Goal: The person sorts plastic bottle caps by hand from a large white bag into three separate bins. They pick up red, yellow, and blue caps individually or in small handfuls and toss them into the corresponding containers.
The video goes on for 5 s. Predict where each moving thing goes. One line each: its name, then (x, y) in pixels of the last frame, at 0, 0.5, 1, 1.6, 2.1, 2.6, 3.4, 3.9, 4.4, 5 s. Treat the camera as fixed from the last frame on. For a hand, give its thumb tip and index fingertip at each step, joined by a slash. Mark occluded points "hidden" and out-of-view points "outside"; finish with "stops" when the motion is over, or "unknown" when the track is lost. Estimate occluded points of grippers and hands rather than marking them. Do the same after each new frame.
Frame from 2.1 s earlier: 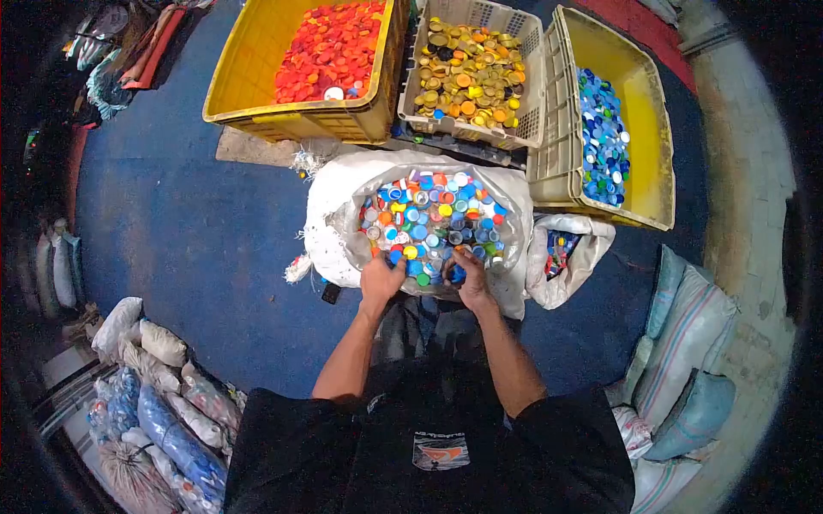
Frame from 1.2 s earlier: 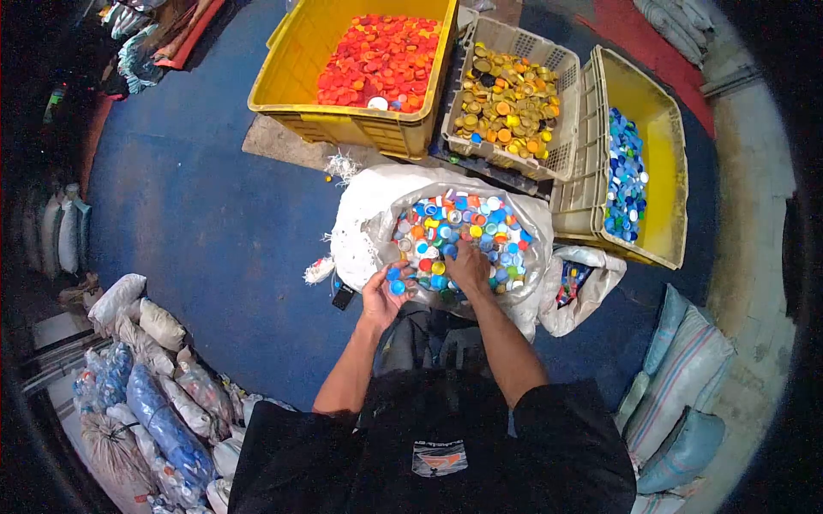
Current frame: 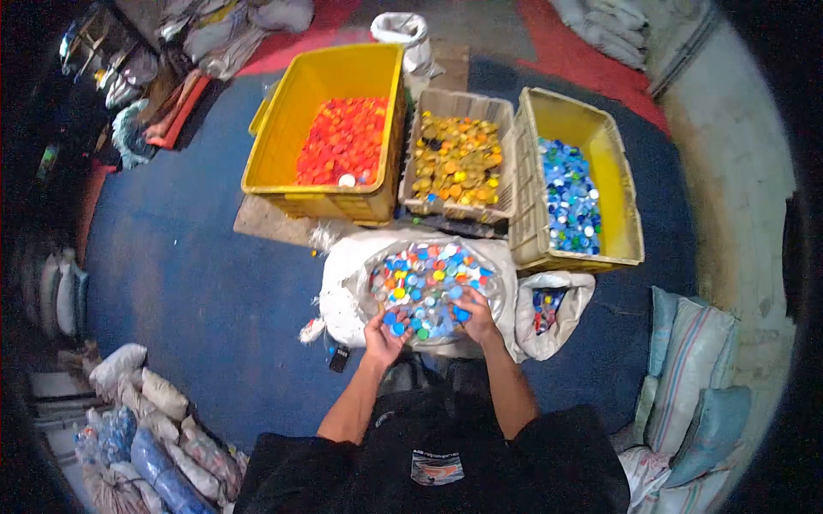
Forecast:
handful of blue bottle caps: (393, 324) (491, 330) (562, 285) hidden hidden hidden hidden hidden hidden hidden
handful of blue bottle caps: (460, 312) (518, 350) (572, 306) hidden hidden hidden hidden hidden hidden hidden
left hand: (381, 310)/(397, 308) (492, 310)/(498, 321) (562, 262)/(567, 273) (472, 277)/(480, 284) (423, 326)/(428, 329) (407, 335)/(413, 337) (444, 303)/(436, 300) (463, 286)/(438, 273) (460, 285)/(441, 279) (412, 295)/(422, 293)
right hand: (458, 300)/(455, 287) (535, 339)/(524, 334) (587, 299)/(580, 299) (559, 303)/(548, 300) (494, 308)/(498, 303) (474, 288)/(477, 277) (482, 298)/(480, 297) (490, 300)/(484, 297) (494, 308)/(489, 305) (458, 300)/(459, 305)

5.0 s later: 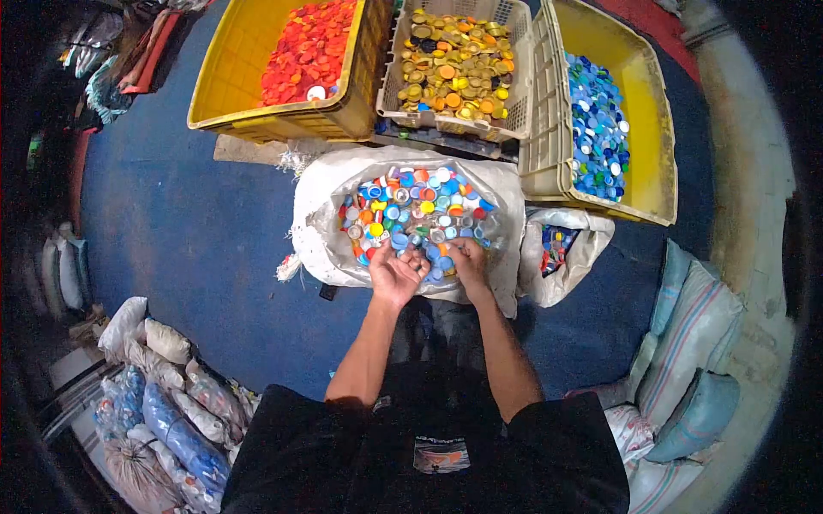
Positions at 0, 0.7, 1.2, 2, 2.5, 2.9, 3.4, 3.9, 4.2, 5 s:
handful of blue bottle caps: (400, 243) (353, 277) (370, 263) (384, 253) (380, 255) (356, 263) (367, 265) (376, 266) (382, 267) (487, 304)
handful of blue bottle caps: hidden hidden hidden (414, 266) (406, 271) (409, 259) (429, 259) (438, 266) (447, 264) (502, 312)
left hand: (387, 241)/(401, 237) (347, 258)/(355, 263) (369, 237)/(376, 242) (385, 256)/(379, 236) (385, 259)/(375, 234) (348, 247)/(361, 245) (379, 261)/(376, 245) (387, 260)/(380, 246) (383, 253)/(386, 251) (493, 286)/(502, 290)
right hand: (448, 245)/(450, 250) (396, 239)/(401, 221) (382, 249)/(387, 237) (402, 247)/(394, 244) (396, 254)/(387, 249) (410, 245)/(398, 240) (433, 238)/(422, 235) (445, 245)/(432, 245) (455, 246)/(440, 244) (519, 303)/(508, 295)

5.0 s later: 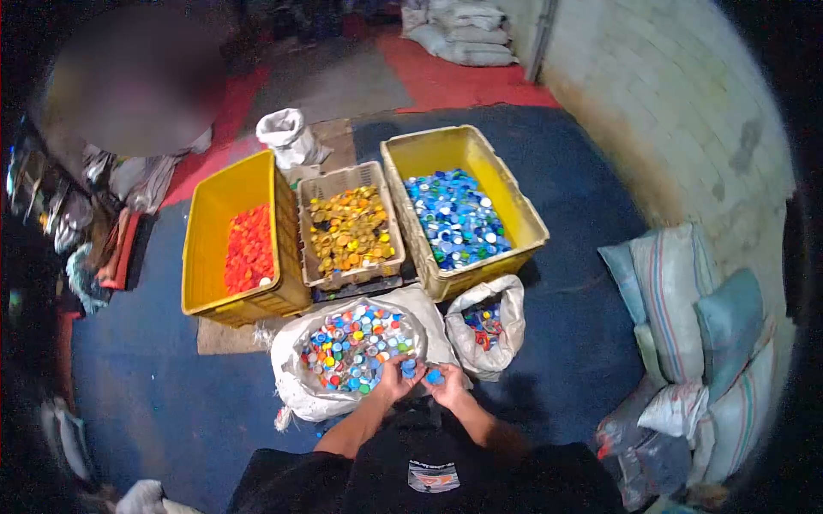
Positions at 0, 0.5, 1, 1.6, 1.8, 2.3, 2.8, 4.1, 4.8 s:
handful of light blue bottle caps: hidden hidden hidden hidden hidden hidden hidden (351, 354) (341, 384)
handful of blue bottle caps: hidden hidden hidden hidden hidden (359, 325) (397, 364) hidden hidden
left hand: (406, 356)/(414, 356) (452, 222)/(464, 232) (369, 367)/(377, 369) (337, 383)/(341, 384) (328, 389)/(332, 389) (329, 376)/(331, 376) (346, 344)/(337, 340) (343, 355)/(353, 357) (336, 377)/(342, 376)
right hand: (444, 364)/(432, 363) (508, 242)/(501, 242) (436, 349)/(435, 344) (365, 313)/(358, 309) (356, 314)/(348, 311) (358, 328)/(357, 319) (396, 354)/(391, 355) (379, 350)/(384, 350) (366, 343)/(366, 331)

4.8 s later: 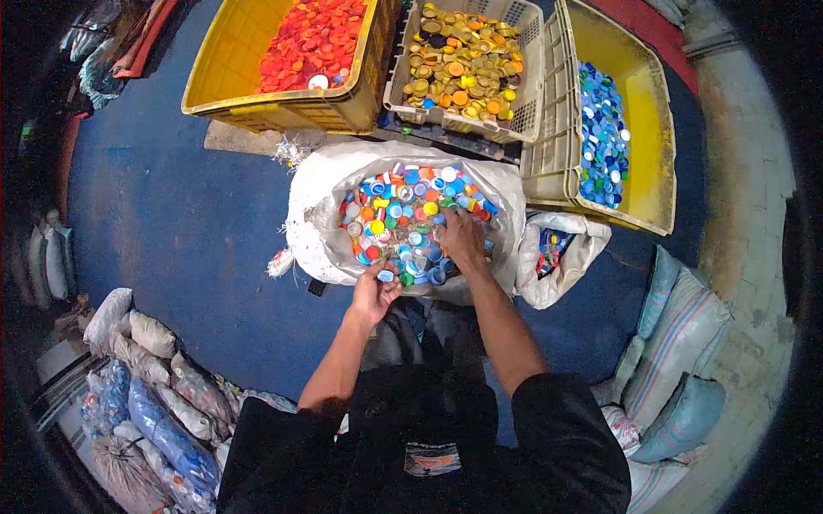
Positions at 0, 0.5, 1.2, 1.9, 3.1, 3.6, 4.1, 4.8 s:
handful of light blue bottle caps: (386, 275) hidden hidden (401, 276) (415, 276) (481, 287) hidden hidden
handful of blue bottle caps: hidden (483, 256) (486, 286) hidden (478, 283) (509, 309) hidden hidden
left hand: (382, 262)/(392, 263) (403, 258)/(408, 254) (437, 266)/(439, 245) (401, 259)/(406, 260) (423, 295)/(417, 270) (504, 280)/(503, 264) (712, 182)/(688, 175) (380, 262)/(389, 255)
right hand: (441, 228)/(447, 211) (492, 247)/(482, 236) (482, 271)/(479, 267) (441, 271)/(460, 268) (480, 265)/(469, 255) (520, 301)/(507, 289) (690, 243)/(682, 231) (527, 285)/(540, 268)

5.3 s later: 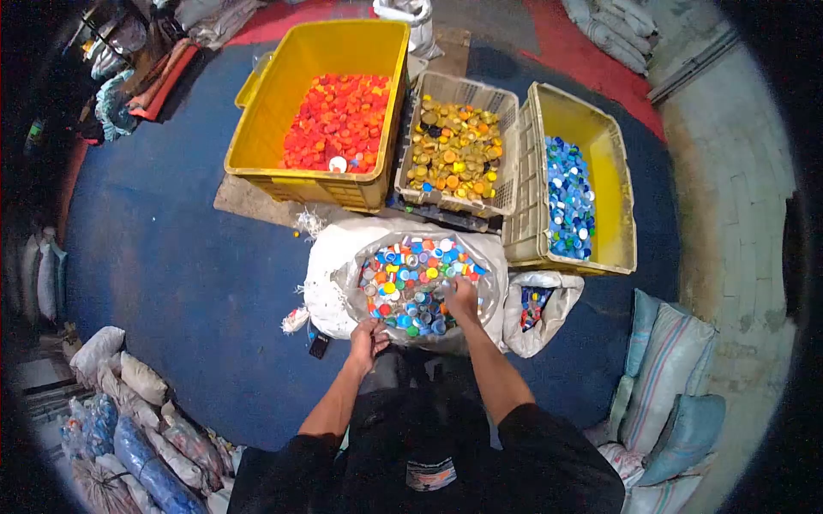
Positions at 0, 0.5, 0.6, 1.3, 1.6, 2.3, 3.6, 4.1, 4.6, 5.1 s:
handful of red bottle caps: hidden hidden hidden hidden hidden hidden hidden (423, 276) (424, 277) (444, 295)
left hand: (375, 320)/(380, 320) (373, 326)/(375, 322) (375, 326)/(376, 322) (394, 307)/(396, 306) (401, 308)/(401, 304) (408, 288)/(413, 279) (384, 305)/(386, 304) (372, 311)/(371, 313) (372, 311)/(371, 312) (389, 315)/(378, 301)
right hand: (449, 284)/(451, 281) (429, 266)/(435, 256) (429, 267)/(435, 257) (452, 258)/(443, 266) (460, 255)/(449, 267) (471, 313)/(466, 317) (446, 300)/(446, 305) (424, 276)/(427, 269) (423, 278)/(430, 268) (446, 281)/(442, 287)

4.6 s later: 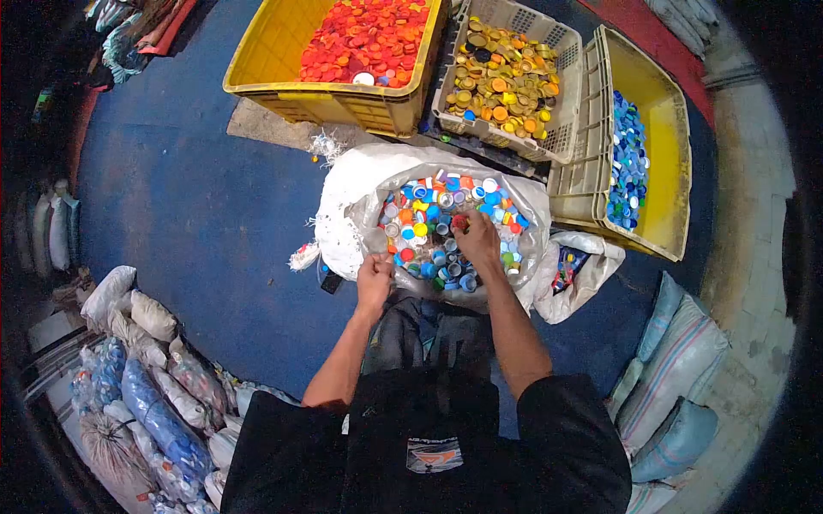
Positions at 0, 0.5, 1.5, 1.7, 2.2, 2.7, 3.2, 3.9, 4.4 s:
handful of red bottle caps: (459, 222) (483, 249) (472, 254) hidden hidden hidden hidden (402, 219) (454, 245)
handful of red bottle caps: hidden (407, 255) (390, 272) (389, 287) (371, 291) (383, 272) (397, 253) (360, 274) hidden
left hand: (391, 258)/(391, 259) (411, 264)/(401, 246) (384, 259)/(396, 258) (383, 271)/(394, 263) (370, 267)/(378, 269) (401, 236)/(410, 244) (397, 241)/(398, 248) (355, 258)/(362, 255) (397, 240)/(392, 240)
right hand: (458, 224)/(468, 212) (487, 233)/(482, 240) (468, 246)/(458, 233) (436, 223)/(435, 209) (421, 230)/(421, 217) (411, 248)/(410, 238) (433, 238)/(442, 228) (407, 222)/(406, 221) (450, 231)/(446, 232)

